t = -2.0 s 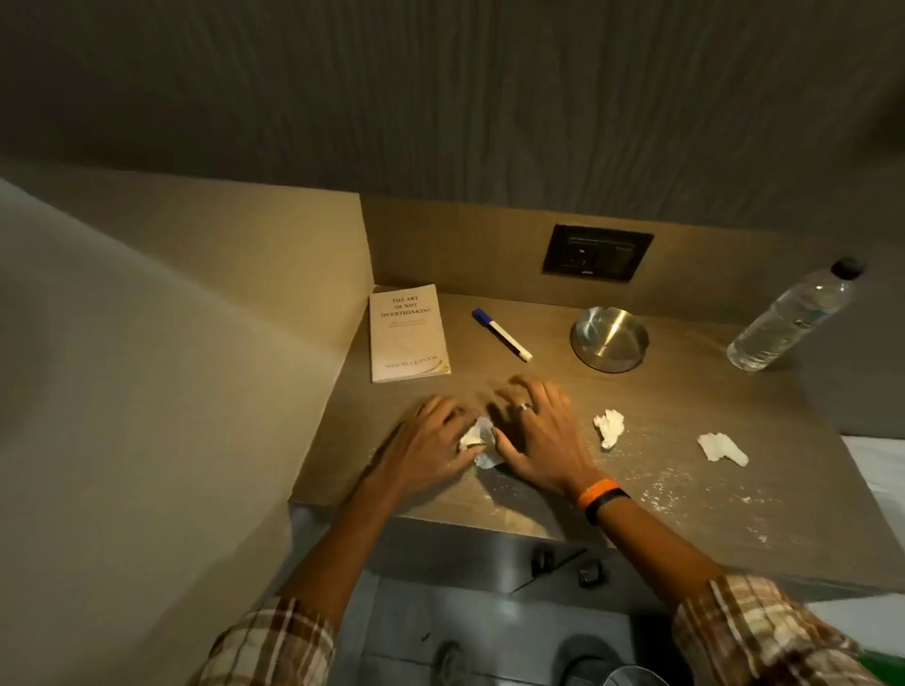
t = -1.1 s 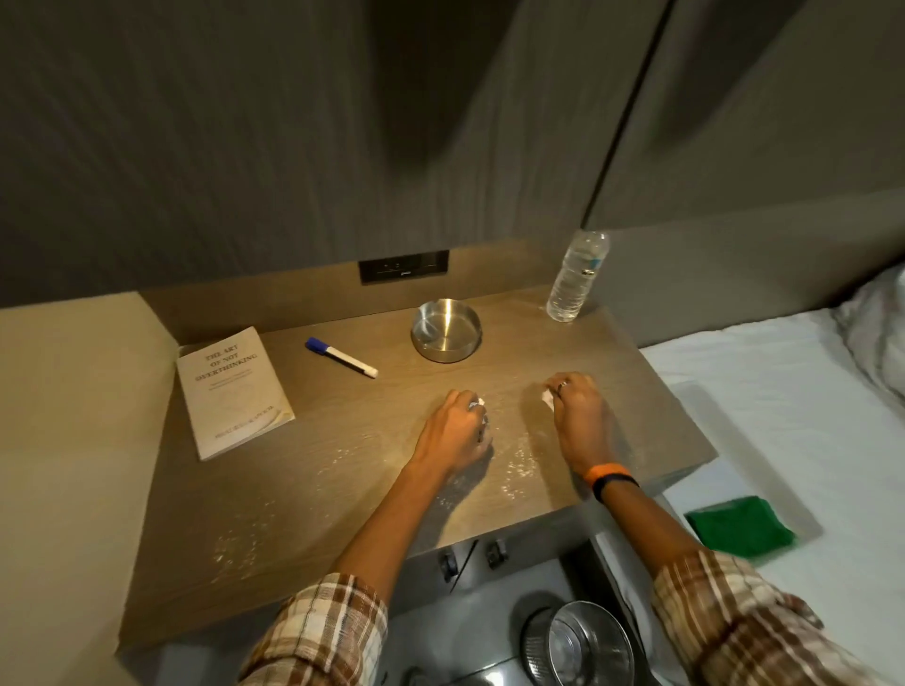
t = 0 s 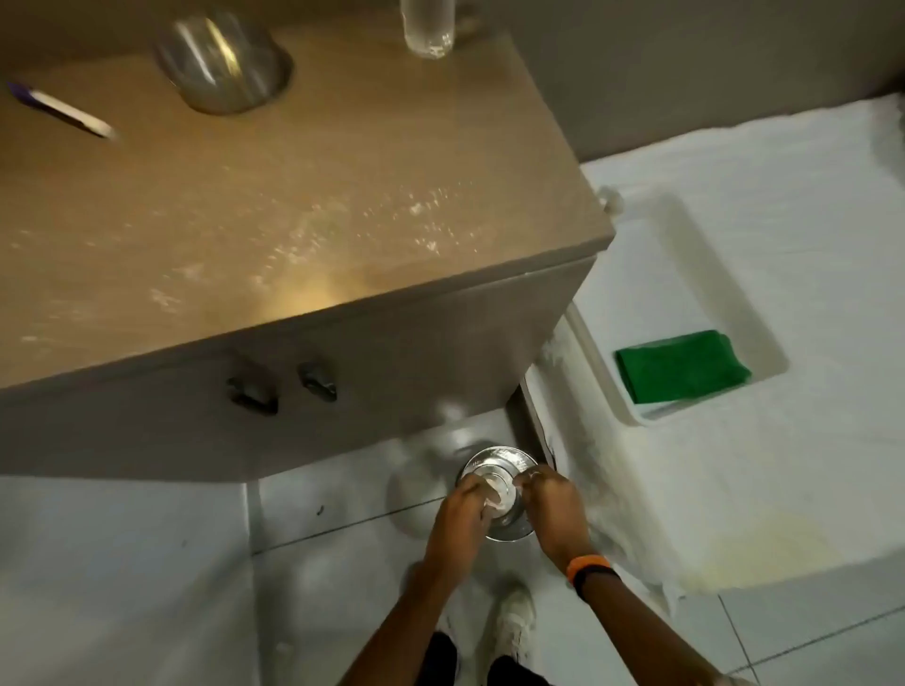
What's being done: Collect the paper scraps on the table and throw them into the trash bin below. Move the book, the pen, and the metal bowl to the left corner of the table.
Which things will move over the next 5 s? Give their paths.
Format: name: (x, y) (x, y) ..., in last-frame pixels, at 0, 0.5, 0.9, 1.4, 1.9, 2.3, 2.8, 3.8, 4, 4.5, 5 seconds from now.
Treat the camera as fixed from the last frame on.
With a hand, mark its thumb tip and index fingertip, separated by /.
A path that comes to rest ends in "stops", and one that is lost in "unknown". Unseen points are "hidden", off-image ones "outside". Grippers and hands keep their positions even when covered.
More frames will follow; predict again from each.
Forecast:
white marker pen with blue cap: (64, 109) (64, 109) (64, 109) (64, 109) (64, 109) (64, 109) (64, 109) outside outside outside outside
round metal bowl: (222, 61) (222, 61) (222, 61) (222, 61) (222, 61) (222, 61) (222, 61) (102, 80) (0, 73) outside outside
left hand: (487, 509)/(497, 504) (495, 504)/(496, 478) (498, 496)/(490, 459) (203, 365)/(53, 241) outside outside outside outside outside outside outside
right hand: (520, 496)/(518, 489) (509, 491)/(507, 477) (494, 499)/(502, 453) (220, 344)/(194, 210) outside outside outside (102, 145)/(105, 138) outside outside outside

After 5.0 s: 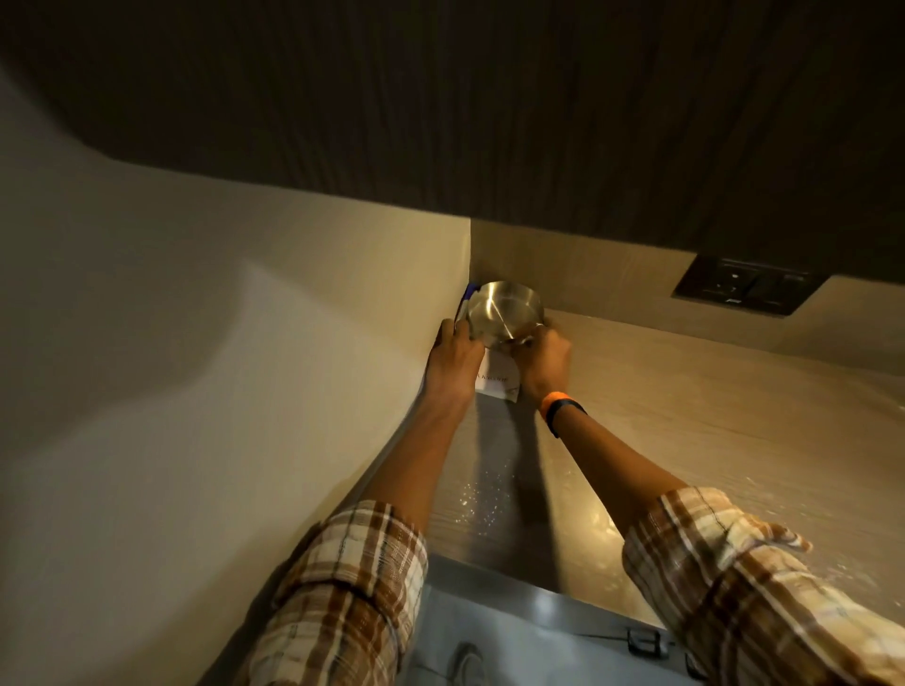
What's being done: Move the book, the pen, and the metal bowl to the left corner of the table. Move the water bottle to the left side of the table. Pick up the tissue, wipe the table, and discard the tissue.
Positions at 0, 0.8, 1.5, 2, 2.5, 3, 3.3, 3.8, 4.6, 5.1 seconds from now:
white marker pen with blue cap: (465, 301) hidden hidden hidden (460, 330) stops
clear water bottle with black cap: outside outside outside (645, 341) (584, 307) (582, 297) stops
left hand: (466, 372)/(470, 346) (838, 484)/(819, 400) outside (648, 365)/(627, 327) (579, 319)/(563, 279) (657, 402)/(641, 361) outside outside outside outside
right hand: (518, 340)/(516, 338) (861, 483)/outside outside (662, 370)/(662, 343) (593, 322)/(601, 308) (678, 396)/(692, 370) outside outside outside outside

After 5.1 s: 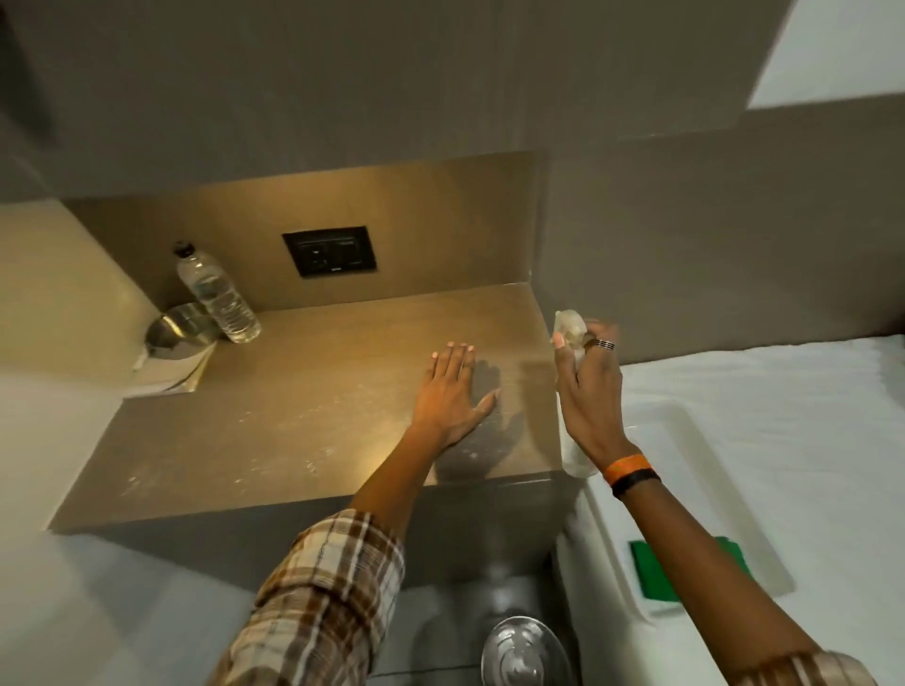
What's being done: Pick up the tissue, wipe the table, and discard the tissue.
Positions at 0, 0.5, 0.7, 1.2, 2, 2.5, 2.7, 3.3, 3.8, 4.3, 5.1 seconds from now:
clear spray bottle: (571, 396) (306, 492) (229, 521) (195, 483) (316, 540) (421, 429) (456, 496) (536, 399) (613, 482) (619, 406) (619, 416)
left hand: (491, 391)/(462, 350) (198, 436)/(177, 406) (149, 449)/(139, 419) (141, 431)/(142, 407) (260, 412)/(262, 381) (346, 402)/(335, 370) (368, 397)/(353, 367) (457, 380)/(435, 350) (525, 369)/(507, 338) (553, 379)/(524, 342) (687, 462)/(665, 407)
right hand: (555, 336)/(560, 336) (278, 396)/(290, 413) (192, 422)/(208, 452) (135, 415)/(161, 443) (280, 429)/(294, 462) (398, 328)/(407, 366) (404, 393)/(417, 422) (515, 300)/(512, 336) (598, 368)/(587, 393) (615, 391)/(613, 389) (662, 454)/(679, 437)

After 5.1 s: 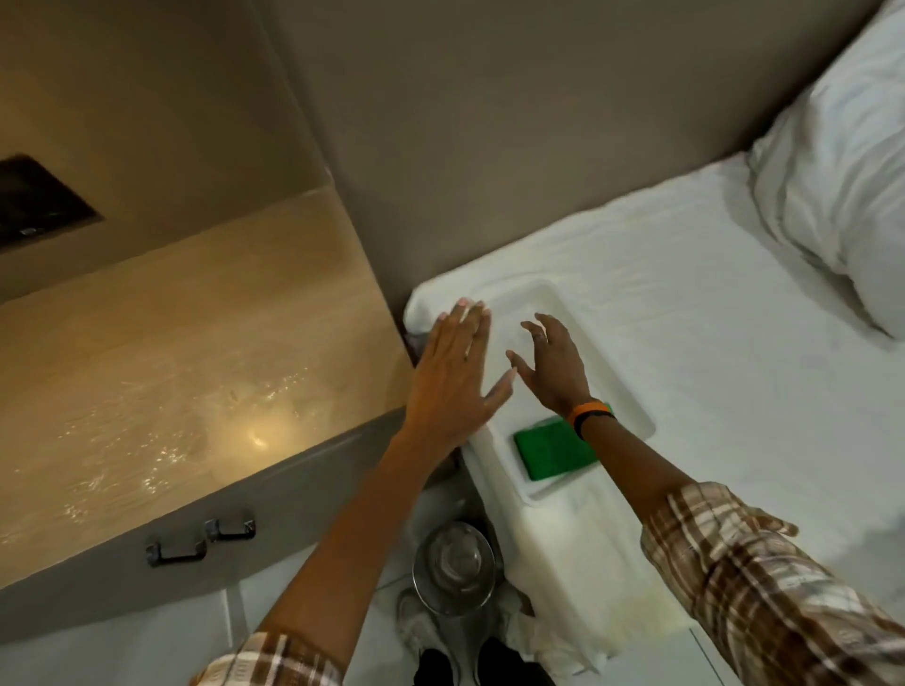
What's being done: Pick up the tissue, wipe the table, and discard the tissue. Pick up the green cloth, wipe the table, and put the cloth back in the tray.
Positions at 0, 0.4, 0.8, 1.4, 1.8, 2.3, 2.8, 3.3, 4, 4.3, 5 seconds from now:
green cloth: (554, 447) (564, 443) (560, 441) (405, 347) (307, 385) (287, 259) (291, 356) (183, 301) (135, 434) (103, 436) (44, 510)
left hand: (514, 368)/(485, 311) (549, 442)/(537, 405) (538, 437)/(533, 439) (367, 301)/(356, 331) (205, 346)/(202, 333) (135, 331)/(104, 299) (134, 331)/(107, 300) (133, 327)/(112, 297) (167, 396)/(145, 355) (124, 409)/(91, 368) (77, 492)/(45, 441)
right hand: (512, 353)/(529, 328) (576, 436)/(601, 407) (575, 428)/(584, 423) (404, 297)/(415, 287) (302, 330)/(347, 284) (250, 261)/(280, 224) (262, 370)/(292, 320) (156, 314)/(168, 271) (194, 370)/(214, 342) (207, 376)/(229, 335) (166, 398)/(215, 336)

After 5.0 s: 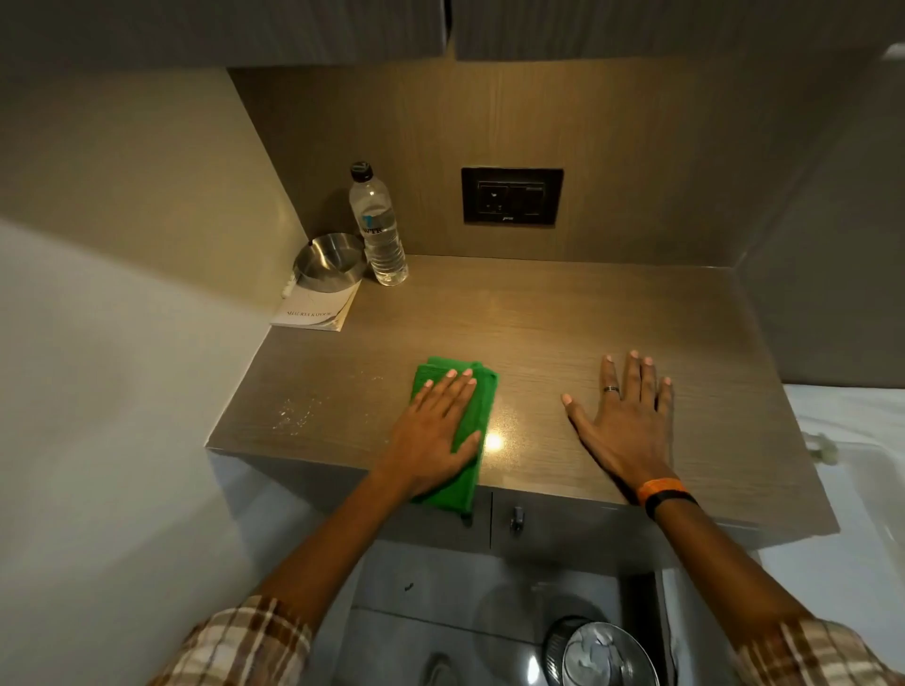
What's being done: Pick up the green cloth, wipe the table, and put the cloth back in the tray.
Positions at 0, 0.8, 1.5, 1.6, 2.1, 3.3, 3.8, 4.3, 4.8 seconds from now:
green cloth: (452, 431) (404, 367) (370, 403) (380, 408) (295, 399) (442, 469) (651, 512) (890, 627) (837, 646)
left hand: (478, 431)/(467, 378) (284, 350)/(282, 327) (317, 358)/(315, 327) (370, 381)/(370, 345) (307, 381)/(285, 354) (399, 459)/(382, 454) (591, 511)/(604, 490) (871, 640)/(880, 619) (821, 622)/(835, 600)
right hand: (571, 394)/(616, 359) (385, 354)/(407, 324) (363, 375)/(383, 343) (403, 371)/(423, 345) (408, 382)/(440, 355) (463, 474)/(462, 446) (705, 534)/(714, 498) outside (900, 641)/(895, 616)

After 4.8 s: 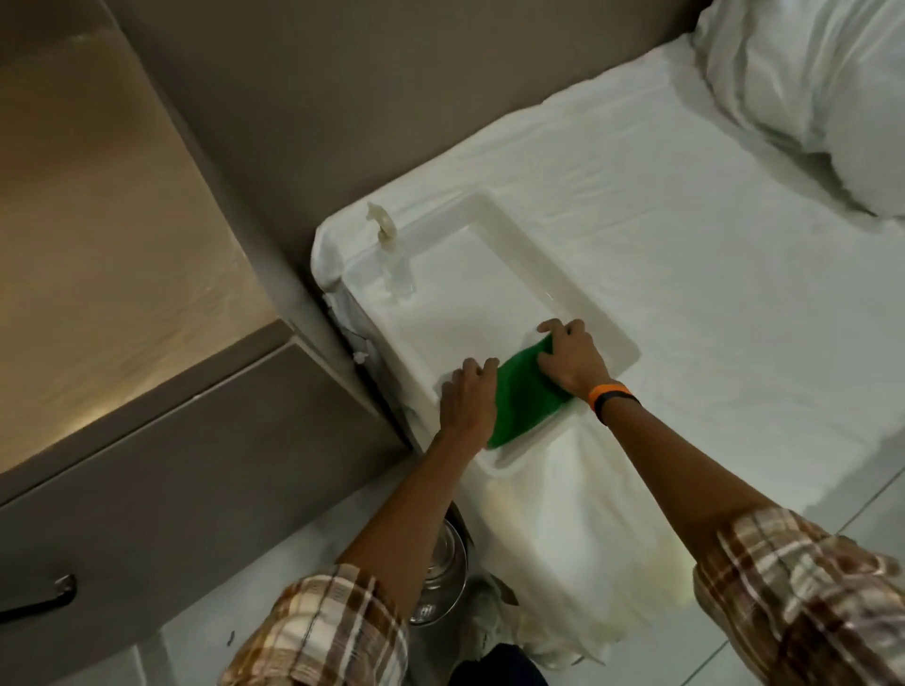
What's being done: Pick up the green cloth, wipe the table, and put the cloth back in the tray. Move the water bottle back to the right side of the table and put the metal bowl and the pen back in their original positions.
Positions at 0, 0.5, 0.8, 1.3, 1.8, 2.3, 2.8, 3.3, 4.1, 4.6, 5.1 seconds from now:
left hand: (487, 391)/(491, 360) (423, 324)/(405, 268) outside outside outside outside outside outside outside outside outside
right hand: (547, 356)/(541, 336) (436, 303)/(447, 256) outside outside outside outside outside outside outside outside outside

